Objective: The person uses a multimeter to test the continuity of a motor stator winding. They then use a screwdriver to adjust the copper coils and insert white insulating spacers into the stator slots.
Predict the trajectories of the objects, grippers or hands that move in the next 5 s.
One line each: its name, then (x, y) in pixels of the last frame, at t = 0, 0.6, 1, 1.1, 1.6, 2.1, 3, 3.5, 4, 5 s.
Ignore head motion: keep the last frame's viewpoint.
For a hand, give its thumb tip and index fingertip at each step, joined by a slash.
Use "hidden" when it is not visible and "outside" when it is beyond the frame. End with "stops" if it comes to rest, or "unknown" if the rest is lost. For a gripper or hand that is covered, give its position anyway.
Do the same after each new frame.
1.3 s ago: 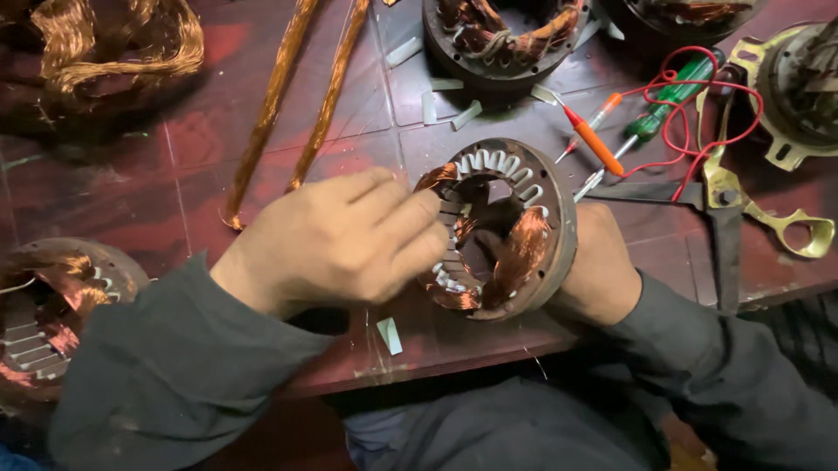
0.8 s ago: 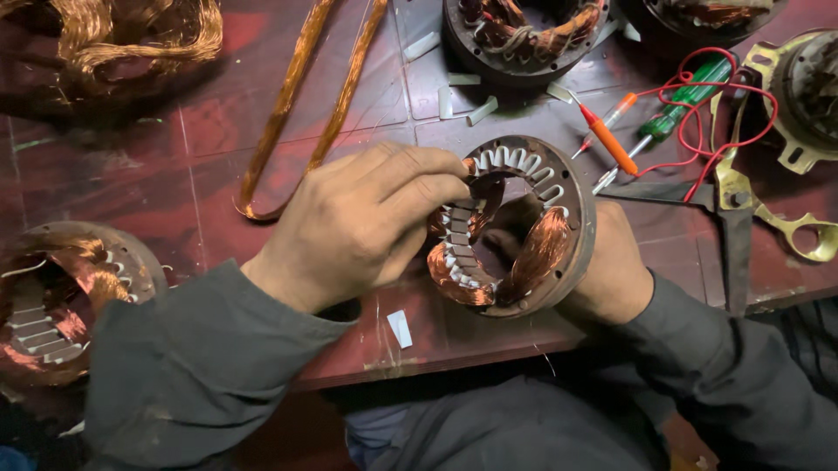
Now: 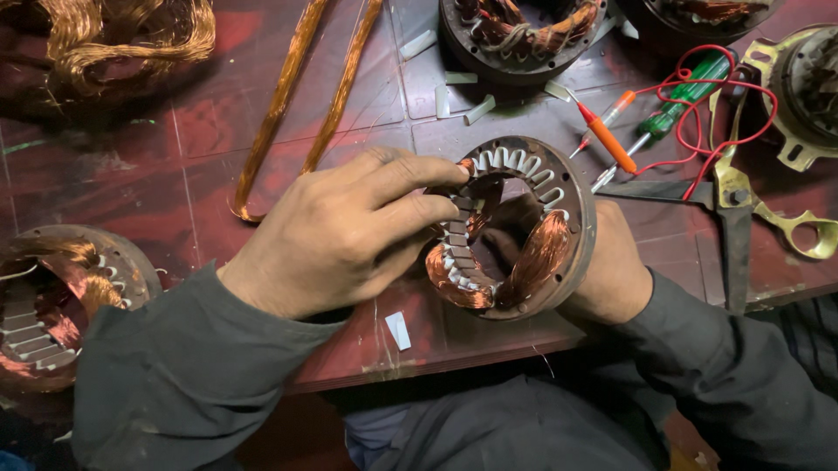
left hand: (429, 236)/(446, 208) (420, 226)/(427, 218) (418, 225)/(451, 202) (417, 225)/(454, 200) (418, 228)/(458, 199) (427, 230)/(455, 210) (430, 235)/(449, 224) (437, 234)/(445, 224) (442, 236)/(457, 225) (437, 244)/(451, 232)
right hand: (495, 242)/(498, 219) (495, 242)/(498, 217) (487, 252)/(496, 213) (490, 249)/(499, 208) (500, 270)/(496, 214) (499, 249)/(495, 215) (500, 251)/(495, 224) (499, 254)/(493, 225) (496, 248)/(493, 220) (491, 252)/(489, 221)

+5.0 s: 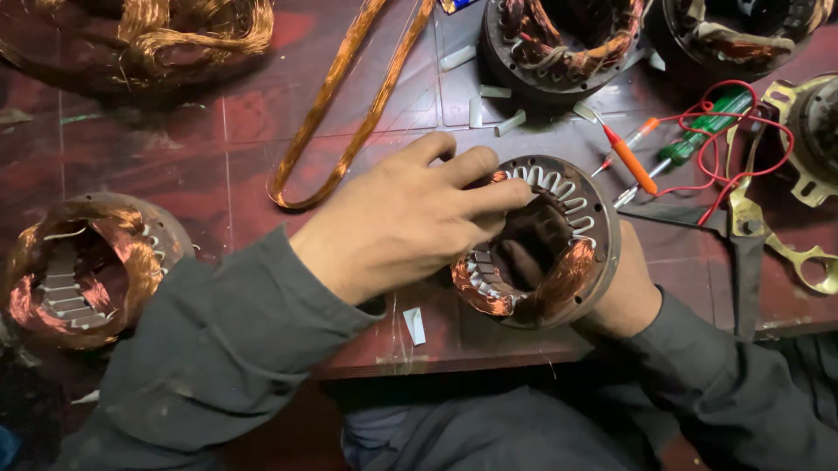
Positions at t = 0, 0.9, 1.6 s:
left hand: (471, 236)/(484, 226) (462, 219)/(497, 194) (458, 233)/(462, 220)
right hand: (516, 252)/(516, 223) (510, 275)/(518, 230) (567, 294)/(563, 232)

